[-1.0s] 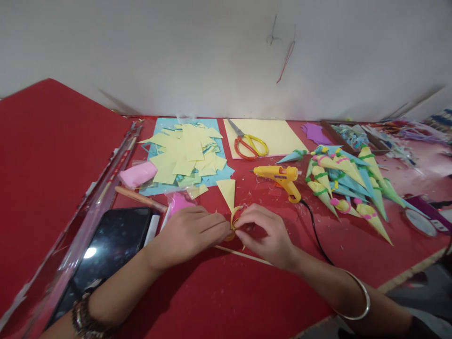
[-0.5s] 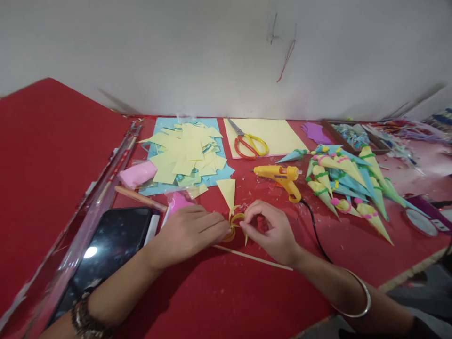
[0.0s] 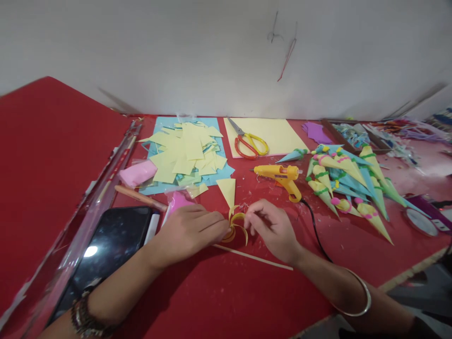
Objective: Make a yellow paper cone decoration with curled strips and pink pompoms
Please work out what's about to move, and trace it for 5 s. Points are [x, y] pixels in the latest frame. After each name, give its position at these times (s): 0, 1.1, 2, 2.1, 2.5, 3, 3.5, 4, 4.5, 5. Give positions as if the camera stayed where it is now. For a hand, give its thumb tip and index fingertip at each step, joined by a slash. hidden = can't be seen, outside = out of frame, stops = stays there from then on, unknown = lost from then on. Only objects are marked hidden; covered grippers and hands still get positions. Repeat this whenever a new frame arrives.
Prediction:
yellow curled paper swirl: [232, 226] [232, 226] [231, 221] stops
right hand: [248, 216]/[248, 223] [254, 210]/[260, 232] [240, 231]/[232, 225] [238, 231]/[232, 225] [237, 228]/[233, 227] [237, 227]/[235, 231] [239, 227]/[236, 237] [238, 229]/[242, 227] [236, 229]/[235, 230] [236, 233]/[240, 235]

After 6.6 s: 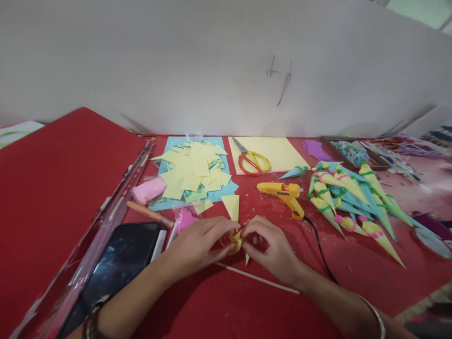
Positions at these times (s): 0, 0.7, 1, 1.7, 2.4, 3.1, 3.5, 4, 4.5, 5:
yellow paper cone: [232, 206] [232, 206] [232, 206] [234, 205] [227, 204] [218, 202] [227, 238] [239, 263] [231, 265] [227, 251]
left hand: [232, 242]/[237, 231] [230, 244]/[237, 222] [226, 236]/[233, 217] [239, 209]/[231, 194] unknown
right hand: [244, 243]/[243, 243] [247, 246]/[241, 226] [247, 249]/[238, 226] [247, 244]/[238, 239] [250, 240]/[240, 238] [254, 233]/[245, 231] [247, 265]/[243, 242] [232, 297]/[225, 283] [225, 296]/[235, 277] [260, 269]/[249, 263]

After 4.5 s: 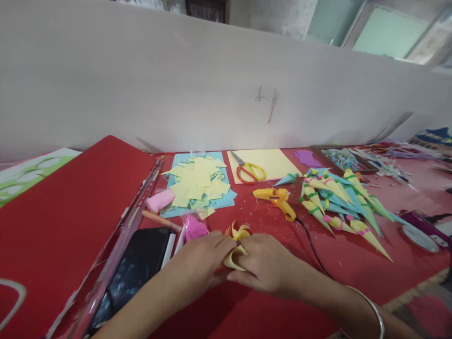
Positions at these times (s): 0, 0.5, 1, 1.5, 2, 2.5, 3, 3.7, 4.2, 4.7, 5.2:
yellow paper cone: [232, 258] [228, 248] [210, 220] [205, 212] [216, 219] [216, 221] [215, 222] [215, 221] [213, 227] [213, 231] [215, 232]
yellow hot glue gun: [274, 196] [274, 196] [273, 196] [275, 191] [259, 207] [253, 210] [255, 212] [259, 210] [257, 215] stops
left hand: [225, 266]/[227, 262] [217, 251]/[220, 251] [205, 224]/[207, 220] [206, 215]/[206, 220] [213, 222]/[216, 216] [211, 220]/[217, 216] [208, 219]/[215, 216] [204, 219]/[211, 219] [203, 226]/[207, 224] [205, 231]/[208, 231] [212, 233]/[212, 236]
right hand: [226, 282]/[235, 270] [254, 257]/[245, 254] [281, 209]/[281, 205] [265, 208]/[276, 213] [250, 224]/[263, 226] [252, 230]/[254, 223] [263, 226]/[261, 225] [272, 220]/[265, 214] [263, 223]/[261, 214] [270, 226]/[264, 217] [273, 224]/[266, 216]

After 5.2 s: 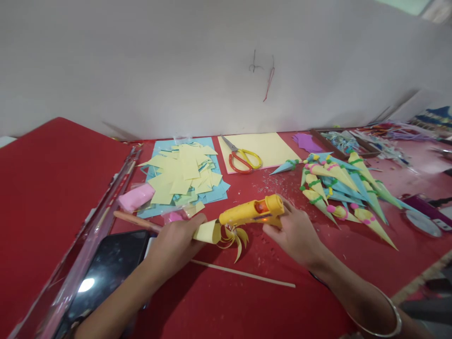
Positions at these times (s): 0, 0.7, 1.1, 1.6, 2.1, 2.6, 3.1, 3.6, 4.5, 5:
yellow paper cone: [203, 233] [206, 225] [210, 226] [207, 229] [199, 224] [199, 226] [203, 227] [205, 224] [200, 218] [206, 224]
yellow hot glue gun: [255, 212] [259, 206] [258, 207] [253, 208] [255, 211] [253, 212] [252, 211] [257, 202] [256, 208] [254, 206]
left hand: [201, 233]/[201, 236] [203, 230]/[206, 224] [203, 230]/[211, 219] [204, 228]/[208, 221] [198, 224]/[199, 221] [195, 223]/[196, 224] [199, 225]/[204, 222] [201, 225]/[205, 218] [196, 221]/[197, 212] [195, 228]/[203, 219]
right hand: [271, 221]/[263, 211] [260, 214]/[265, 205] [258, 217]/[261, 210] [261, 223]/[256, 219] [271, 224]/[259, 218] [256, 227]/[255, 214] [264, 226]/[259, 223] [267, 217]/[262, 216] [259, 221]/[258, 210] [263, 221]/[257, 214]

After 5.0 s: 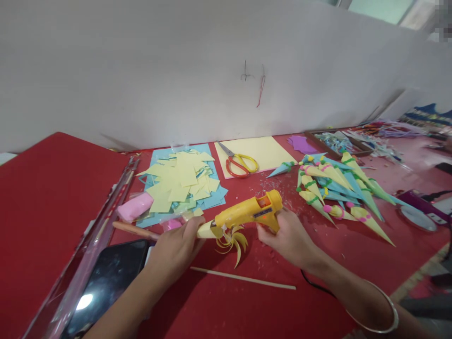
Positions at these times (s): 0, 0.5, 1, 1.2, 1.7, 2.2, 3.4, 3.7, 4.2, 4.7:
yellow paper cone: [206, 231] [204, 229] [205, 233] [203, 235] [198, 231] [196, 227] [198, 219] [201, 221] [202, 228] [200, 233]
yellow hot glue gun: [252, 210] [254, 209] [252, 212] [251, 213] [250, 217] [262, 193] [265, 187] stops
left hand: [195, 235]/[203, 225] [196, 232]/[201, 226] [197, 236]/[204, 228] [197, 236]/[204, 230] [188, 233]/[196, 226] [188, 231]/[191, 221] [197, 224]/[200, 221] [196, 226]/[200, 224] [192, 233]/[202, 218] [195, 245]/[204, 211]
right hand: [261, 224]/[255, 218] [265, 220]/[259, 217] [258, 224]/[257, 220] [261, 227]/[255, 223] [264, 227]/[255, 222] [263, 204]/[266, 195] [267, 200]/[274, 181] [277, 199]/[278, 190] [239, 242]/[231, 243] [237, 243]/[234, 246]

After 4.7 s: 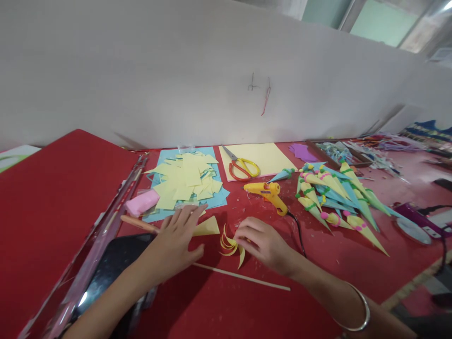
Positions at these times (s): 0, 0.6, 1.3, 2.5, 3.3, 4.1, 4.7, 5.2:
yellow curled paper swirl: [232, 245] [232, 264] [229, 264] [216, 260] [217, 267] [189, 234] [186, 223] [200, 224]
left hand: [196, 242]/[207, 210] [246, 286]/[242, 232] [245, 284]/[241, 269] [232, 257]/[224, 251] [235, 262]/[224, 259] [210, 226]/[202, 225] [212, 209]/[203, 212] [228, 208]/[218, 210]
right hand: [238, 241]/[234, 245] [240, 247]/[238, 251] [245, 249]/[237, 247] [235, 273]/[228, 247] [233, 285]/[227, 248] [233, 271]/[226, 240] [233, 265]/[227, 237] [237, 270]/[242, 237]

